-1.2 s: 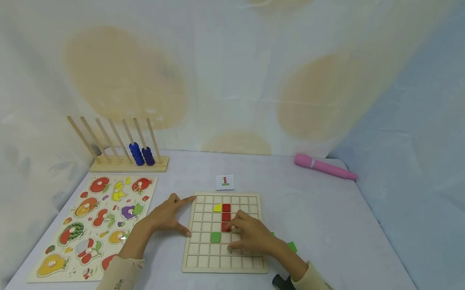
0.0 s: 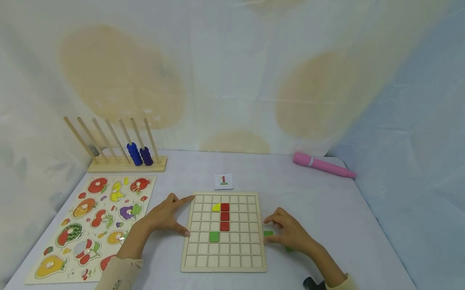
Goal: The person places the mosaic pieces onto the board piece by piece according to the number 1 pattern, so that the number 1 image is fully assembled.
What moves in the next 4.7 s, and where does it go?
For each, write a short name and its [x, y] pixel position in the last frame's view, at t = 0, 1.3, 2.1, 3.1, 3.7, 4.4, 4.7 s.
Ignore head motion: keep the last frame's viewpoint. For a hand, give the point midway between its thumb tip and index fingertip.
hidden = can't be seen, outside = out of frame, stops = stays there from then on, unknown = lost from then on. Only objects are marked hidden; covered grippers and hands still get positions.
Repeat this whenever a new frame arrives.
green square mosaic tile: [268, 234] [260, 234] [232, 234] [225, 236] stops
right hand: [264, 232] [260, 235] [233, 236] [226, 238] [241, 236] [264, 237] [273, 241]

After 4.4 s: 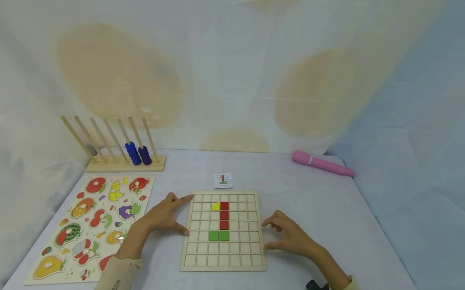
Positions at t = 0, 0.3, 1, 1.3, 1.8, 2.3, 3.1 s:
green square mosaic tile: [289, 243] [289, 243] [289, 243] [289, 244] [287, 245] [269, 239] [242, 235]
right hand: [264, 236] [272, 239] [285, 245] [287, 246] [285, 247] [268, 241] [240, 237]

